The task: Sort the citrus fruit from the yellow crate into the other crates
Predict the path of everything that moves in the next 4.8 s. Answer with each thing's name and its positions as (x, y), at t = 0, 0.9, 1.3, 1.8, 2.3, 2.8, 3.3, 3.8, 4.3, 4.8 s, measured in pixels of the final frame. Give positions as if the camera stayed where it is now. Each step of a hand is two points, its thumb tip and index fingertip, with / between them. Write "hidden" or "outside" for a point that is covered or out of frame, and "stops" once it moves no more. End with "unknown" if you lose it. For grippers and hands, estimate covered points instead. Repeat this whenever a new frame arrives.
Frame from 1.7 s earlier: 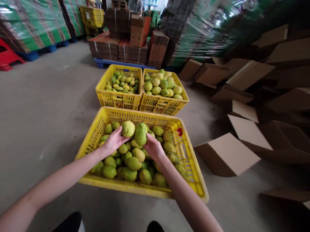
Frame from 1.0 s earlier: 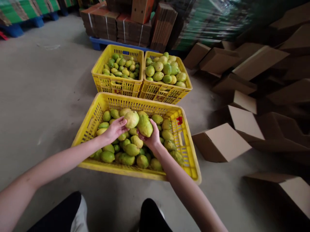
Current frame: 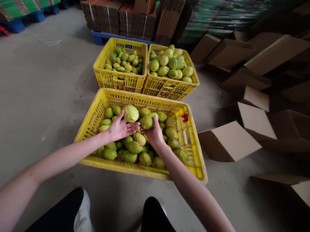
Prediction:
yellow-green citrus fruit: (131, 113) (129, 126) (130, 126) (131, 125) (129, 122) (122, 122) stops
large green citrus fruit: (149, 121) (138, 125) (133, 127) (146, 122) (144, 123) (143, 123) (148, 125) (150, 128) (153, 127) (149, 128)
left hand: (124, 109)/(135, 119) (131, 124)/(137, 120) (129, 114)/(135, 114) (129, 130)/(135, 120) (134, 130)/(133, 115) (120, 112)/(128, 113) (121, 110)/(127, 113) (122, 111)/(127, 112) (118, 113)/(127, 114) (119, 113)/(129, 113)
right hand: (154, 114)/(147, 119) (128, 138)/(137, 112) (125, 133)/(132, 115) (138, 127)/(146, 114) (135, 131)/(144, 115) (147, 120)/(144, 119) (152, 115)/(147, 119) (153, 116)/(149, 120) (158, 119)/(154, 120) (153, 118)/(147, 119)

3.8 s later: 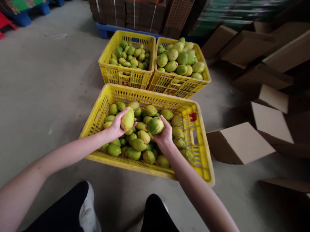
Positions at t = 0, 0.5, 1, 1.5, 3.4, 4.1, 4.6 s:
yellow-green citrus fruit: (127, 119) (126, 118) (127, 119) (128, 120) (121, 113) (123, 117) hidden
large green citrus fruit: (155, 126) (159, 125) (155, 126) (151, 123) (147, 102) hidden hidden
left hand: (127, 108)/(132, 109) (123, 109)/(132, 110) (125, 109)/(134, 109) (126, 114)/(134, 118) (118, 104)/(124, 106) (122, 109)/(128, 111) unknown
right hand: (160, 113)/(155, 118) (164, 117)/(160, 118) (159, 115)/(153, 117) (154, 115)/(147, 122) (142, 86)/(145, 90) (173, 131)/(171, 125) (198, 135)/(200, 117)

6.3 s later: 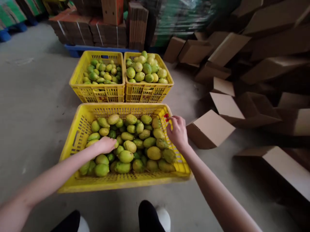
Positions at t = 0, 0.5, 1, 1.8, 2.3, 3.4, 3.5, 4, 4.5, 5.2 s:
long bumpy yellow-green citrus fruit: hidden (130, 117) (165, 122) (148, 124) (157, 123) (134, 125) stops
small green citrus fruit: hidden hidden hidden hidden (139, 125) (117, 123) (117, 124) (118, 122) (121, 118) (119, 120)
left hand: (113, 147)/(114, 145) (106, 133)/(106, 132) (106, 133)/(106, 131) (104, 141)/(108, 134) (142, 129)/(136, 126) (121, 128)/(114, 118) (121, 129)/(115, 119) (117, 124)/(118, 119) (117, 120)/(118, 116) (118, 121)/(119, 121)
right hand: (166, 122)/(163, 118) (130, 123)/(132, 115) (158, 120)/(171, 119) (144, 128)/(152, 119) (149, 122)/(158, 119) (125, 129)/(136, 119) (124, 130)/(135, 119) (126, 129)/(134, 120) (131, 124)/(135, 119) (136, 120)/(132, 121)

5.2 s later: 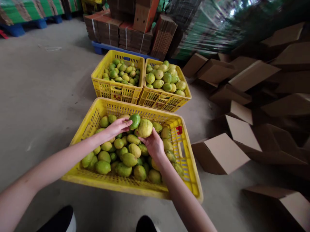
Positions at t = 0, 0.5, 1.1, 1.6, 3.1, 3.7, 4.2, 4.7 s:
long bumpy yellow-green citrus fruit: (145, 128) (146, 131) (144, 131) (147, 130) (150, 137) (149, 135) (146, 134) (142, 131)
small green citrus fruit: (134, 121) (133, 125) (134, 124) (137, 126) (130, 122) (128, 125) (126, 126) (130, 126)
left hand: (134, 122)/(133, 122) (134, 132)/(131, 119) (134, 121)/(132, 123) (133, 127)/(134, 121) (135, 121)/(134, 126) (113, 129)/(114, 123) (129, 130)/(125, 124) (133, 135)/(134, 122)
right hand: (152, 125)/(145, 125) (138, 135)/(150, 126) (149, 127)/(150, 128) (151, 125)/(147, 125) (155, 128)/(144, 129) (154, 127)/(144, 128) (152, 126)/(145, 128) (136, 140)/(146, 127)

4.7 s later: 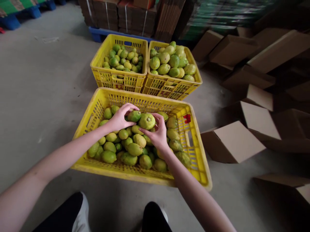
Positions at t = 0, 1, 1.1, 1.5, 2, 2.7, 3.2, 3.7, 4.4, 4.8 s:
long bumpy yellow-green citrus fruit: (147, 121) (162, 126) (159, 125) (157, 127) (182, 99) (187, 74) stops
small green citrus fruit: (134, 116) (130, 146) (127, 130) hidden hidden hidden hidden hidden hidden hidden
left hand: (138, 125)/(138, 112) (141, 134)/(135, 144) (139, 124)/(134, 134) (113, 37)/(115, 50) (104, 103)/(101, 91) (103, 103)/(101, 91) (103, 103)/(100, 89) (109, 106)/(109, 91) (123, 116)/(116, 110) (120, 100)/(121, 106)
right hand: (141, 130)/(151, 116) (168, 114)/(158, 116) (163, 114)/(154, 119) (161, 115)/(152, 119) (184, 94)/(177, 95) (175, 86)/(177, 81) (150, 115)/(147, 108) unknown

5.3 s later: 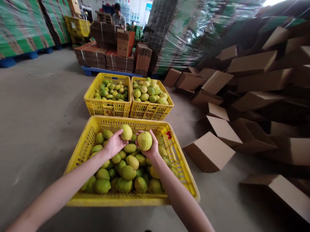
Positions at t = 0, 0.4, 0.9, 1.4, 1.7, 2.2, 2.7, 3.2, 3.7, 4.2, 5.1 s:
small yellow-green citrus fruit: (126, 132) (131, 138) (132, 141) (131, 138) (129, 135) (120, 135) stops
large yellowish citrus fruit: (145, 140) (146, 141) (146, 141) (145, 141) (144, 140) (142, 138) (142, 134) (147, 135) stops
left hand: (125, 129)/(125, 129) (135, 146)/(130, 133) (134, 149)/(132, 133) (133, 145)/(128, 132) (128, 138)/(127, 130) (120, 129)/(123, 133) (120, 130)/(124, 129) (119, 129)/(127, 131) (115, 126)/(126, 133) (118, 128)/(127, 134) (119, 129)/(126, 134)
right hand: (149, 127)/(140, 131) (151, 130)/(143, 131) (152, 129)/(143, 131) (153, 130)/(144, 132) (149, 130)/(143, 130) (143, 134)/(141, 131) (147, 130)/(142, 129) (152, 129)/(142, 130) (152, 129)/(141, 130) (150, 130)/(140, 129) (150, 131)/(140, 130)

